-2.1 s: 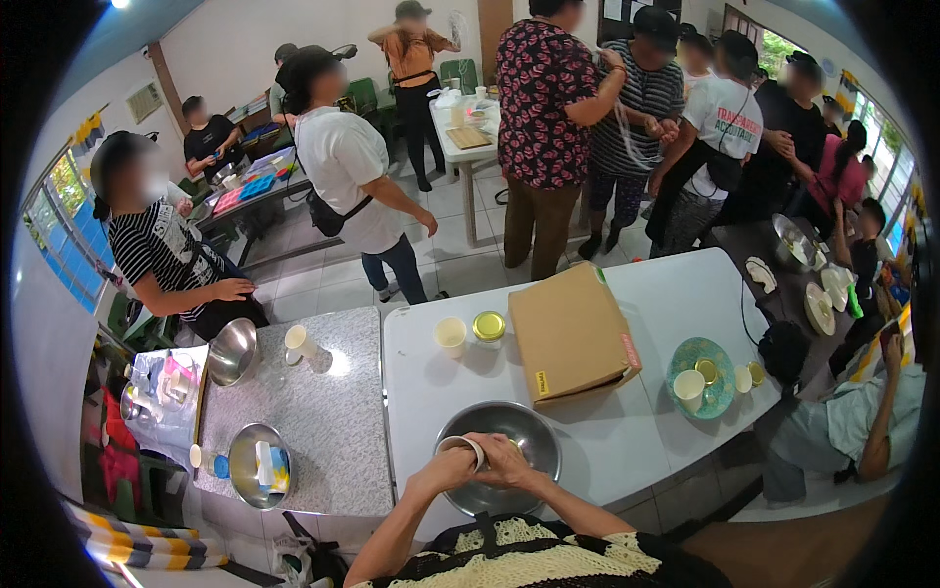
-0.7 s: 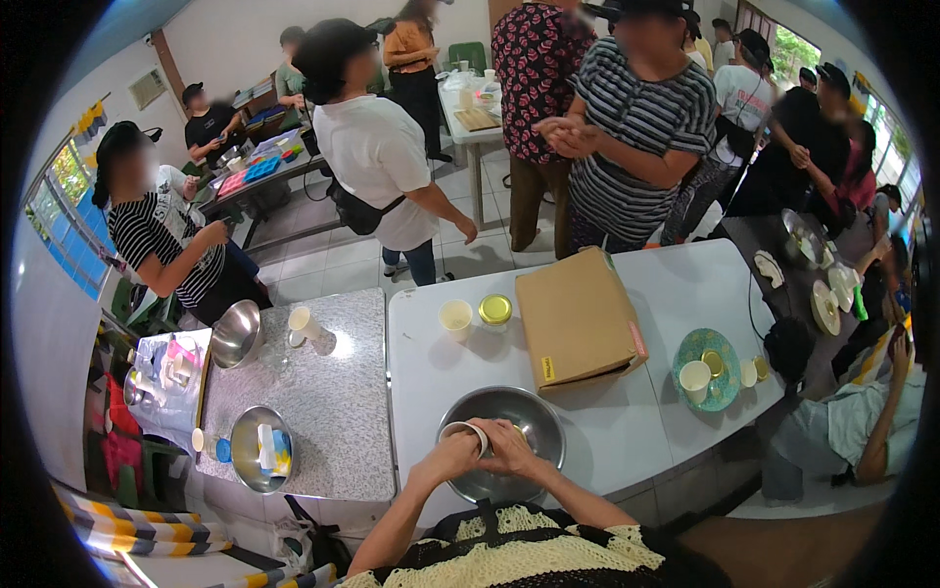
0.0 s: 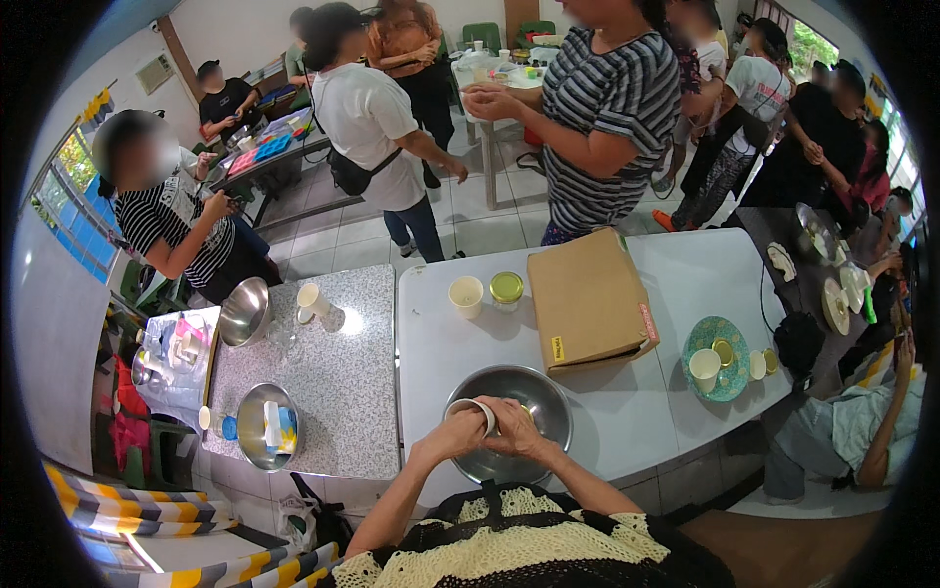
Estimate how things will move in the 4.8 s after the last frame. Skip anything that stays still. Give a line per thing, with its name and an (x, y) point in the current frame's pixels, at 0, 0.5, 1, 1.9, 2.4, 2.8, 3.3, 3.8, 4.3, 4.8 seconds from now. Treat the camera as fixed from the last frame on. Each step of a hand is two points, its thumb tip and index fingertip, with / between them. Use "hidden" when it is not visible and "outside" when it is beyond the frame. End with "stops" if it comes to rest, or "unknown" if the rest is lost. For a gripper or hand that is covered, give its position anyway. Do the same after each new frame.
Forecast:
white paper cup: (473, 417) (472, 415) (473, 418) (482, 412) (513, 397) (506, 402) (495, 407) (482, 408) (456, 402) (459, 399)
left hand: (484, 429)/(485, 426) (485, 424)/(485, 422) (488, 428)/(488, 423) (493, 418)/(496, 416) (451, 385)/(452, 382) (449, 390)/(449, 384) (446, 395)/(448, 390) (494, 435)/(481, 376) (472, 420)/(455, 376) (479, 418)/(459, 376)
right hand: (481, 441)/(478, 400) (476, 440)/(478, 396) (477, 441)/(481, 398) (482, 439)/(488, 394) (490, 417)/(517, 371) (491, 413)/(516, 369) (485, 417)/(500, 383) (472, 438)/(486, 386) (496, 444)/(499, 400) (509, 440)/(509, 401)

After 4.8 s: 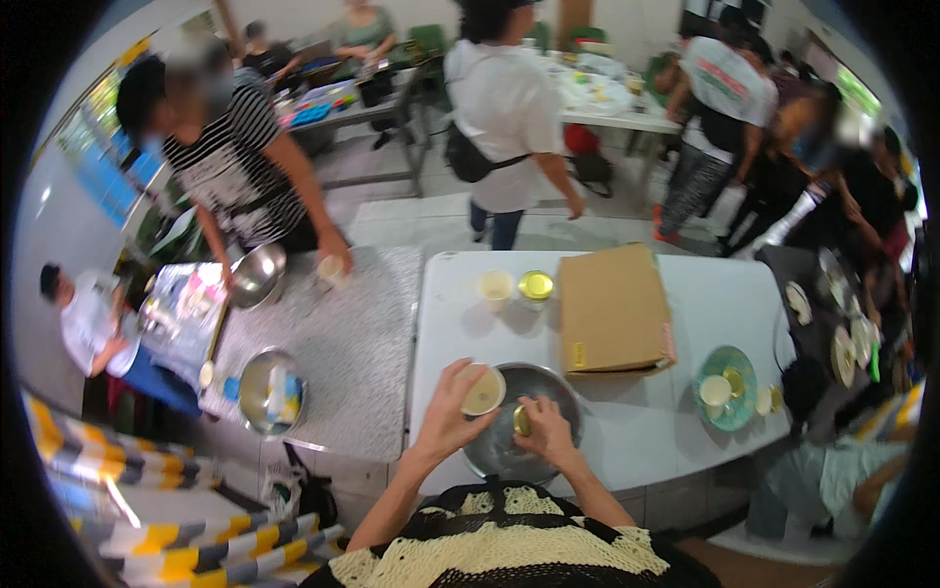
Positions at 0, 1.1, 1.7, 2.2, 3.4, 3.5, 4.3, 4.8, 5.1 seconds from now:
white paper cup: (480, 391) (486, 386) (503, 405) (499, 406) (504, 413) (504, 413) (490, 399) (480, 399) (490, 409)
left hand: (497, 412)/(483, 368) (501, 410)/(492, 368) (514, 423)/(505, 390) (510, 425)/(502, 393) (510, 435)/(503, 394) (511, 435)/(503, 394) (498, 424)/(486, 378) (494, 421)/(472, 371) (493, 427)/(472, 375)

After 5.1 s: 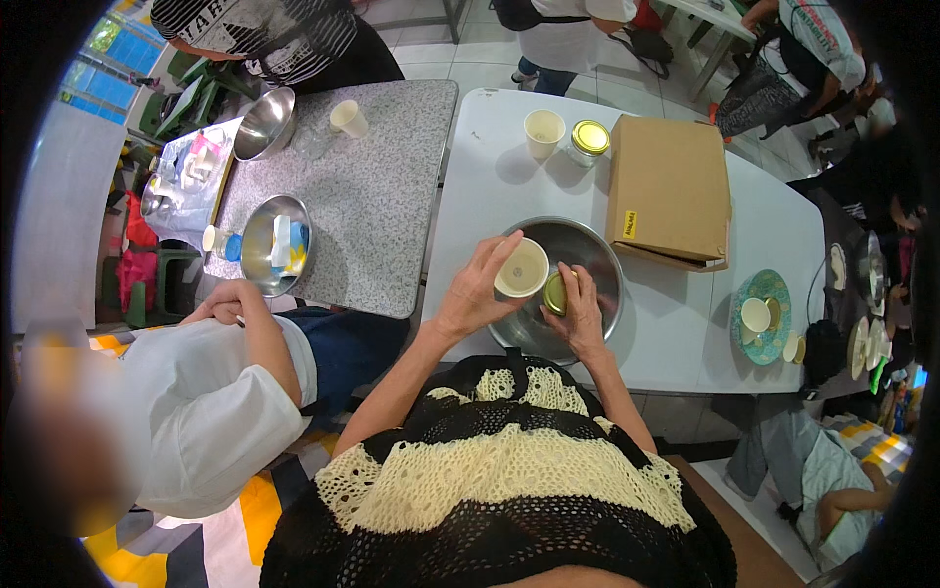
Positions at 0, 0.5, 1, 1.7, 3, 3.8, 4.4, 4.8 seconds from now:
white paper cup: (521, 269) (521, 270) (519, 257) (527, 274) (528, 276) (551, 277) (527, 274) (527, 274)
small jar with gold lid: (556, 294) (553, 296) (560, 289) (556, 293) (555, 298) (578, 299) (561, 293) (561, 294)
left hand: (521, 290)/(507, 226) (520, 294)/(515, 234) (529, 281)/(507, 224) (527, 299)/(524, 247) (531, 298)/(522, 251) (554, 302)/(548, 253) (536, 296)/(529, 265) (536, 295)/(528, 266)

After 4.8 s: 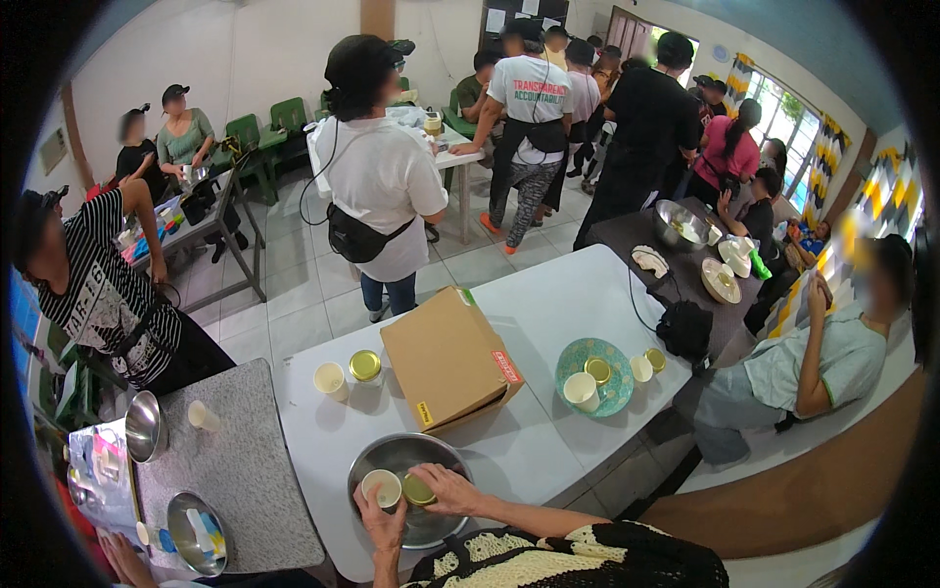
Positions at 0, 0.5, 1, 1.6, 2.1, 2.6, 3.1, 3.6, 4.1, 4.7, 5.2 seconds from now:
white paper cup: (382, 490) (382, 484) (366, 485) (363, 493) (370, 495) (386, 489) (389, 485) (390, 488) (389, 490) (368, 491) (348, 483)
left hand: (400, 500)/(378, 484) (400, 494)/(370, 472) (389, 493)/(355, 470) (393, 509)/(363, 481) (393, 508)/(363, 481) (405, 499)/(377, 476) (409, 500)/(383, 476) (409, 502)/(384, 480) (407, 503)/(381, 480) (388, 499)/(359, 477) (370, 495)/(340, 470)

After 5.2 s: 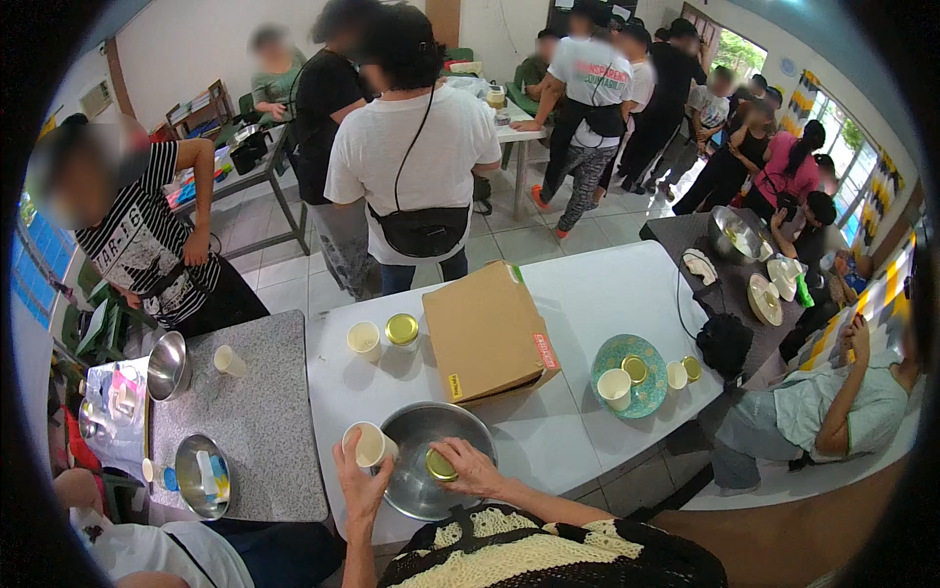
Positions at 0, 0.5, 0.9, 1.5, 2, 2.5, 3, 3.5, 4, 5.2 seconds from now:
white paper cup: (367, 445) (379, 444) (384, 443) (388, 440) (391, 441) (395, 442) (401, 448) (420, 459) (404, 452) (409, 454)
left hand: (387, 460)/(361, 431) (398, 460)/(373, 429) (403, 458)/(377, 428) (407, 456)/(384, 427) (409, 457)/(387, 427) (413, 462)/(396, 433) (419, 468)/(404, 438) stops

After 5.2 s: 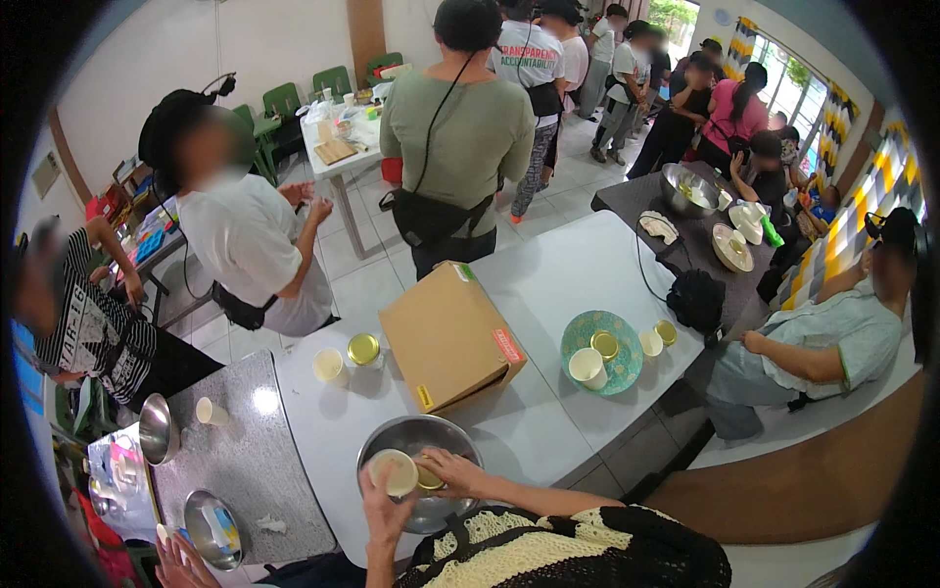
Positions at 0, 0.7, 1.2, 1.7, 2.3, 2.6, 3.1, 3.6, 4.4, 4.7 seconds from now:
white paper cup: (392, 473) (411, 476) (418, 482) (399, 473) (406, 475) (401, 476) (402, 477) (386, 476) stops
left hand: (412, 490)/(390, 462) (424, 494)/(404, 466) (431, 499)/(413, 470) (420, 487)/(397, 462) (429, 494)/(406, 466) (421, 493)/(399, 466) (416, 492)/(395, 468) stops

